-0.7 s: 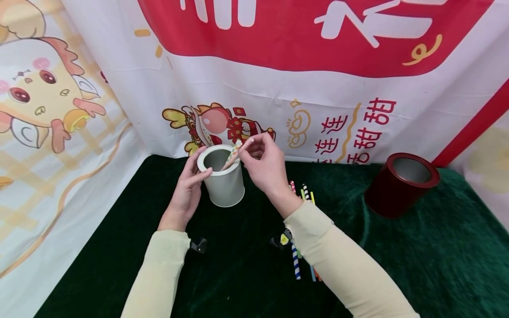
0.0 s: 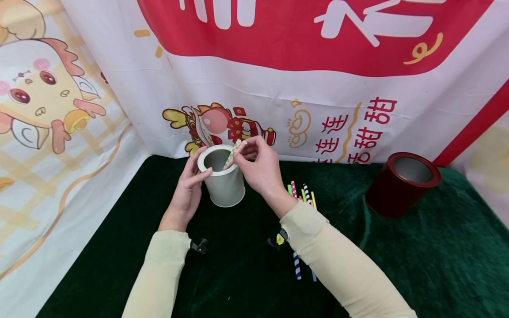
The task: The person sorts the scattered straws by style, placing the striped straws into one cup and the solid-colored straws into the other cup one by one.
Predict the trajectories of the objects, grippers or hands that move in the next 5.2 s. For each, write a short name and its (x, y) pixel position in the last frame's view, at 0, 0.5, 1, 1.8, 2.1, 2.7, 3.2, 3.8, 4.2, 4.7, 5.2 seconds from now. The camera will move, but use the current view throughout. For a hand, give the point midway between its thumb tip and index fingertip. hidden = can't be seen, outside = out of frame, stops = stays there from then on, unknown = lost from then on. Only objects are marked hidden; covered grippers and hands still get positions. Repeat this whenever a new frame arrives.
black and white striped straw: (307, 195) (307, 195) (307, 195) (307, 195) (307, 195) (307, 195) (307, 195) (314, 224) stops
right hand: (234, 150) (234, 151) (233, 152) (247, 154) (267, 160) (309, 179) (312, 189) (306, 196) stops

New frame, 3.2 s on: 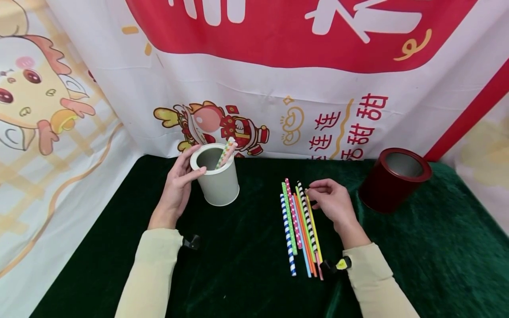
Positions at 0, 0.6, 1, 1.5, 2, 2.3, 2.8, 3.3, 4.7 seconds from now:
black and white striped straw: (308, 220) (308, 221) (307, 221) (306, 221) (307, 220) (307, 219) (309, 208) (309, 194) (309, 176)
right hand: (306, 186) (300, 194) (299, 195) (297, 197) (297, 196) (298, 195) (301, 185) (311, 172) (319, 164)

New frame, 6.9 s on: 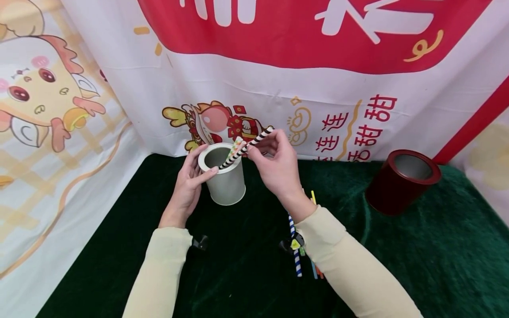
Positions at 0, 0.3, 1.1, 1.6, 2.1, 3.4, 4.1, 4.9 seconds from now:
black and white striped straw: (243, 151) (238, 154) (233, 157) stops
right hand: (250, 143) (242, 148) (235, 153) (235, 154) (244, 158) (292, 182) (285, 202) (281, 203)

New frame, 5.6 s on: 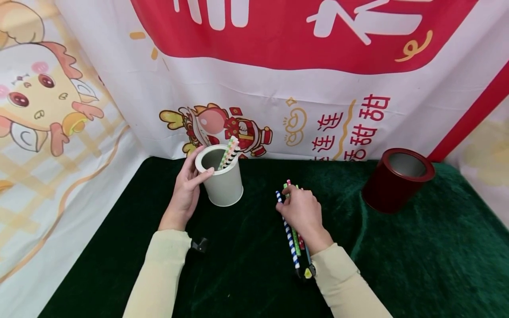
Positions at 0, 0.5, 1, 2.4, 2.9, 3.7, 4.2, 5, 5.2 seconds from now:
blue and white striped straw: (288, 231) (286, 222) (287, 211) (285, 173) (276, 143) (241, 151) (233, 156) (229, 158) (229, 158)
right hand: (277, 198) (279, 189) (284, 179) (303, 142) (300, 121) (260, 131) (244, 137) (231, 148) (230, 149)

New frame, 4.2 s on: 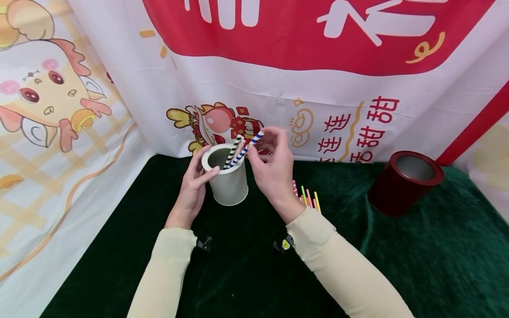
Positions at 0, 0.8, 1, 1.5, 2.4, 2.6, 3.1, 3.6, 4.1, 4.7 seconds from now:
right hand: (252, 137) (238, 147) (237, 149) (243, 154) (300, 167) (305, 167) (296, 178) (289, 188) (288, 194) (288, 195)

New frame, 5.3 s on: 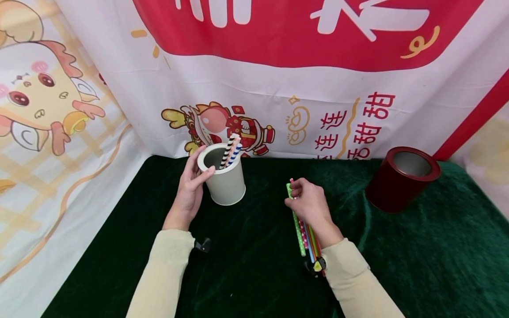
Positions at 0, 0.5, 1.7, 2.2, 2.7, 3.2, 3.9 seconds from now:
green polka-dot straw: (296, 220) (296, 220) (293, 220) (292, 208) (293, 193) (290, 180) (278, 144)
right hand: (285, 192) (285, 190) (284, 189) (291, 175) (303, 160) (307, 155) (300, 125)

